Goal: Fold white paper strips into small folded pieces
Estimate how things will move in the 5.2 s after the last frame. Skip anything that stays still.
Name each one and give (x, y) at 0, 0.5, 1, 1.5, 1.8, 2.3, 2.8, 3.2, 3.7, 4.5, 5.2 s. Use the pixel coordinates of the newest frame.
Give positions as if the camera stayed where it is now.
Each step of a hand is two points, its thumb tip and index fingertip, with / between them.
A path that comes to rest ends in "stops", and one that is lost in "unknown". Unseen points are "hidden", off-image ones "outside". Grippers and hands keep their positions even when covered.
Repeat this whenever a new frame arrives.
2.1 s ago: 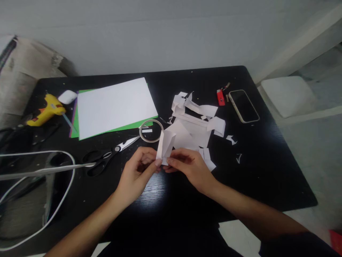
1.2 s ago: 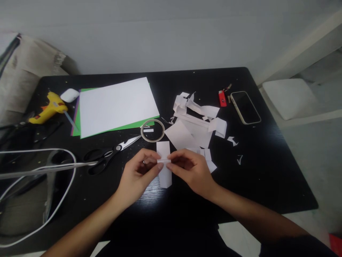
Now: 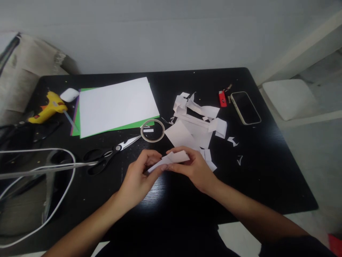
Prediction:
folded white paper strip: (168, 160) (165, 165) (164, 168) (163, 169) (163, 170) (164, 169) (164, 169) (163, 177) (163, 173) (167, 170) (168, 174)
left hand: (164, 165)/(160, 158) (161, 165)/(162, 161) (163, 165)/(161, 163) (164, 164)/(163, 162) (163, 164)/(163, 166) (161, 164)/(162, 168) (160, 163)/(159, 168) (164, 168)/(163, 171) (161, 159)/(158, 170) (161, 162)/(159, 171) (164, 163)/(158, 174)
right hand: (167, 166)/(167, 154) (166, 172)/(162, 162) (165, 166)/(163, 162) (165, 166)/(163, 164) (165, 167)/(164, 164) (162, 172)/(165, 166) (161, 173)/(164, 165) (160, 183)/(164, 172) (164, 167)/(167, 157) (166, 161)/(167, 163) (165, 163)/(165, 165)

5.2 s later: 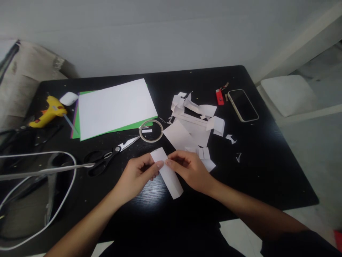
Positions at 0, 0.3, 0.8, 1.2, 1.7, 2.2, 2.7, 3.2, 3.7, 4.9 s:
folded white paper strip: (167, 173) (167, 172) (166, 171) (164, 171) (165, 169) (164, 168) (163, 171) (163, 161) (155, 169) (164, 167)
left hand: (163, 163)/(157, 173) (159, 158)/(158, 159) (159, 161)/(158, 156) (157, 162)/(160, 164) (158, 162)/(160, 160) (157, 159)/(159, 155) (156, 160)/(160, 159) (161, 163)/(161, 163) stops
right hand: (163, 162)/(164, 164) (164, 162)/(167, 159) (166, 161)/(165, 154) (168, 163)/(164, 155) (169, 162)/(165, 156) (169, 162)/(164, 154) (167, 161)/(164, 156) (164, 165)/(165, 160) (164, 168)/(164, 154) (165, 167)/(165, 160)

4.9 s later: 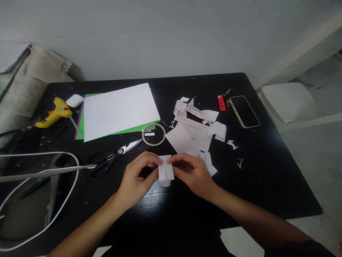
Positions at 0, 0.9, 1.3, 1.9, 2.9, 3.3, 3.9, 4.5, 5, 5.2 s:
folded white paper strip: (166, 171) (165, 171) (162, 172) (159, 171) (161, 171) (161, 170) (163, 168) (162, 171) (162, 168) (160, 169)
left hand: (159, 167)/(162, 166) (158, 165)/(162, 165) (157, 165)/(161, 167) (157, 163)/(157, 163) (157, 164)/(158, 164) (155, 161)/(155, 160) (158, 163)/(160, 163) (160, 166)/(160, 164) (156, 165)/(159, 167) (160, 169)/(160, 164)
right hand: (167, 170)/(167, 164) (166, 170)/(168, 163) (164, 172)/(167, 166) (166, 171)/(164, 159) (202, 151)/(201, 145) (164, 168)/(163, 163) (165, 164)/(166, 158) (163, 168)/(164, 160) (164, 169)/(164, 159) (163, 174)/(164, 159)

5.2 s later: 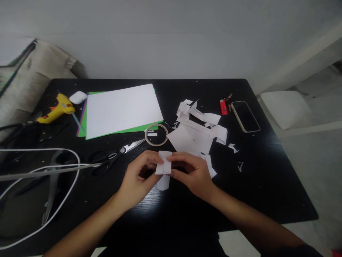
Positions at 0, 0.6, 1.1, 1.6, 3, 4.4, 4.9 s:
folded white paper strip: (164, 169) (167, 169) (166, 171) (165, 165) (166, 181) (162, 175) (162, 177)
right hand: (166, 174)/(167, 159) (167, 166)/(171, 160) (169, 165)/(169, 161) (167, 167)/(167, 157) stops

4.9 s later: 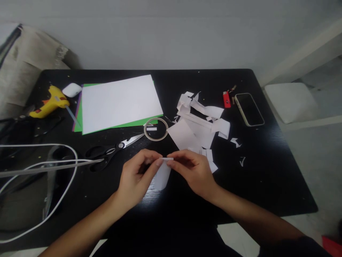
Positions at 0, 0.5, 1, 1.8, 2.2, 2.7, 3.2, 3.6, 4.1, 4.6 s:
folded white paper strip: (162, 173) (165, 179) (167, 178) (167, 178) (166, 182) (168, 176) (168, 181) (166, 183) (165, 182) (167, 178)
left hand: (160, 160)/(161, 160) (160, 162)/(160, 162) (161, 162)/(161, 162) (160, 163)/(162, 166) (162, 163)/(163, 166) (161, 158)/(162, 165) (162, 162)/(165, 166) (162, 160)/(161, 167) (163, 157)/(161, 163) (164, 158)/(162, 160)
right hand: (166, 164)/(166, 158) (166, 162)/(167, 161) (168, 163)/(168, 162) (168, 164)/(169, 163) (165, 165)/(166, 165) (170, 159)/(171, 160) (167, 162)/(167, 163) (165, 163)/(167, 166) (167, 162)/(170, 166) (171, 162)/(170, 165)

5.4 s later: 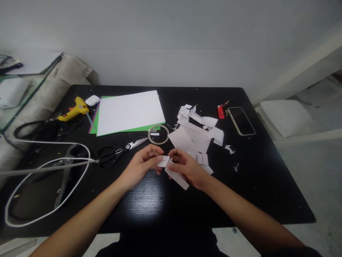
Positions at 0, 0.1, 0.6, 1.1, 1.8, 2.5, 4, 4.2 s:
folded white paper strip: (173, 171) (174, 172) (173, 170) (173, 169) (170, 162) (170, 166) stops
left hand: (164, 157)/(163, 153) (165, 158)/(164, 153) (163, 157)/(162, 152) (163, 156)/(162, 154) (168, 165)/(166, 155) (166, 169)/(165, 166) stops
right hand: (166, 167)/(169, 158) (165, 169)/(168, 159) (164, 172)/(171, 159) (165, 170)/(172, 161) (168, 164)/(172, 162) (172, 163)/(171, 164) stops

